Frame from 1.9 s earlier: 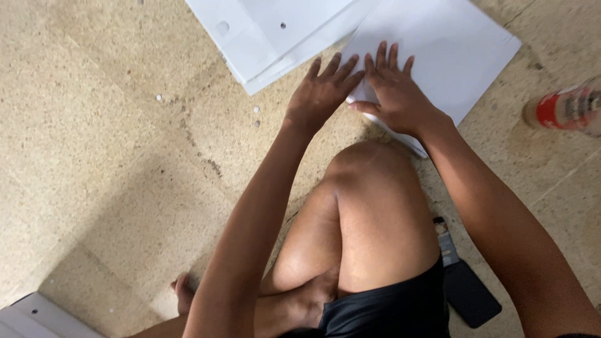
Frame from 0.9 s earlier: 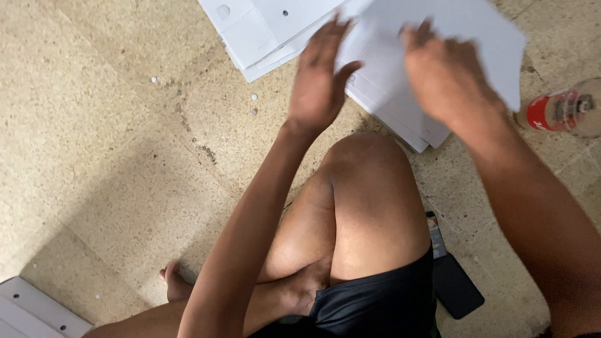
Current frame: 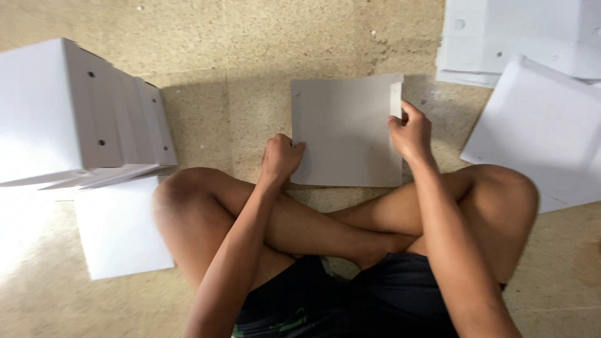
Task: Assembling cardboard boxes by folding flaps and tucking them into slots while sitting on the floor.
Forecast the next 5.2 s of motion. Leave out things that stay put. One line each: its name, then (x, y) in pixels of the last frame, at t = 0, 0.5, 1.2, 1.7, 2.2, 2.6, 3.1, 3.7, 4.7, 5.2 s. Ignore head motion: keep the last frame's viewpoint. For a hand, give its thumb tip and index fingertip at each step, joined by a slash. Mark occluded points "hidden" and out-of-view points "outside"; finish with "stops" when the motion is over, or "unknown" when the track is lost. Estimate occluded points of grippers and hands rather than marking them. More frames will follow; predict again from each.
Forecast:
cardboard box blank, white outside and grey inside: (347, 131) (337, 131) (315, 144) (317, 143) (323, 136) (324, 137) (326, 120) (313, 131) stops
left hand: (302, 148)/(294, 151) (301, 134)/(286, 126) (325, 86)/(334, 86) (318, 86)/(331, 76) (309, 81)/(319, 81) (330, 83)/(341, 79) (365, 82)/(370, 76) (360, 103)/(357, 104) (366, 90)/(362, 95) (359, 105)/(353, 96)
right hand: (390, 118)/(397, 104) (384, 112)/(387, 95) (357, 133)/(341, 109) (370, 121)/(371, 105) (372, 124)/(370, 124) (363, 115)/(363, 110) (376, 101)/(375, 99) (373, 112)/(369, 107) (365, 107)/(364, 109) (372, 108)/(369, 108)

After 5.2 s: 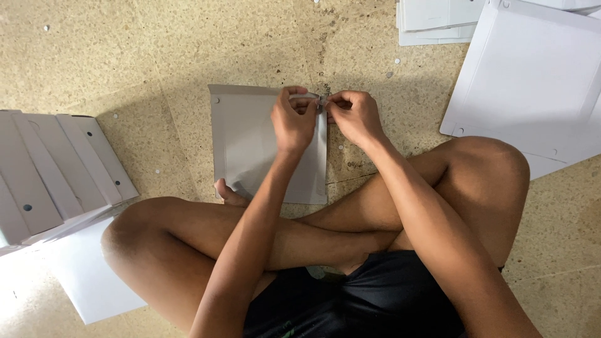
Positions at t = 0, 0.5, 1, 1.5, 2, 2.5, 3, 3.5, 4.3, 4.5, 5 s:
cardboard box blank, white outside and grey inside: (269, 144) (271, 145) (273, 146) (276, 144) (281, 138) (280, 135) (252, 100) (259, 97) (249, 105) stops
left hand: (314, 103)/(306, 93) (314, 103)/(317, 98) (316, 107)/(321, 101) (323, 102)/(326, 99) (319, 103)/(332, 95) (328, 189)/(323, 148) (311, 150)/(308, 127) (323, 144)/(316, 142) (313, 135)/(314, 130) (314, 137)/(312, 127) (309, 129)/(310, 122)
right hand: (329, 103)/(326, 103) (328, 104)/(324, 104) (326, 108)/(327, 102) (331, 107)/(323, 99) (335, 98)/(334, 91) (325, 106)/(338, 96) (319, 132)/(329, 127) (319, 122)/(324, 121) (317, 129)/(317, 116) (319, 129)/(318, 117) (321, 123)/(331, 99)

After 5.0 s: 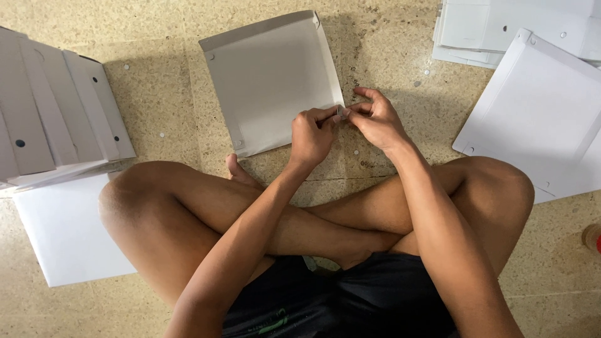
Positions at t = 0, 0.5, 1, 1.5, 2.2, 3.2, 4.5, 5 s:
cardboard box blank, white outside and grey inside: (272, 83) (269, 78) (270, 89) (268, 96) (273, 93) (271, 87) (271, 92) (272, 92)

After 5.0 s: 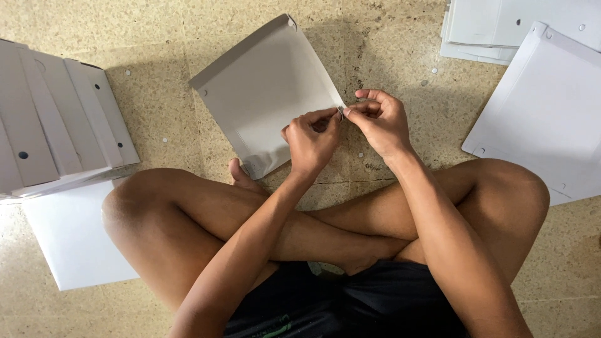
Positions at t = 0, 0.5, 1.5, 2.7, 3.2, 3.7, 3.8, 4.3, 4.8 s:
left hand: (333, 119)/(335, 113) (332, 119)/(333, 115) (327, 118)/(330, 100) (335, 122)/(338, 116) (335, 115)/(336, 118) (337, 114)/(337, 114) stops
right hand: (347, 114)/(354, 97) (347, 113)/(348, 97) (348, 115)/(348, 104) (340, 125)/(345, 103) (346, 115)/(347, 103) (346, 116)/(351, 96) (347, 117)/(352, 94) (351, 116)/(352, 95) (344, 113)/(350, 93)

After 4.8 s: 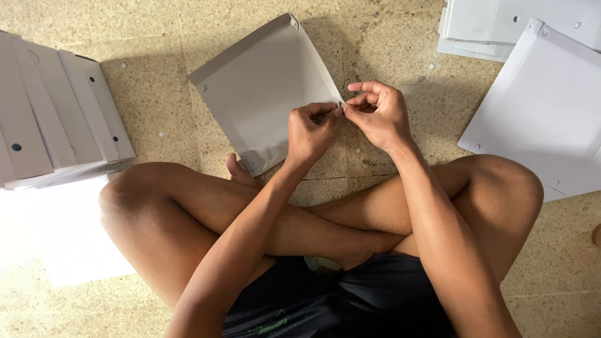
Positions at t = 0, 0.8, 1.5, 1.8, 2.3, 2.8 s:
cardboard box blank, white outside and grey inside: (268, 94) (264, 100) (270, 98) (297, 99) (319, 130) (328, 141)
left hand: (338, 111)/(337, 109) (333, 114)/(339, 111) (322, 110)/(325, 92) (288, 98)/(254, 69) (276, 106)/(290, 68) (307, 108)/(331, 83)
right hand: (343, 109)/(350, 89) (346, 110)/(345, 96) (346, 108)/(347, 110) (361, 118)/(372, 124) (374, 84)/(394, 54) (366, 90)/(360, 68)

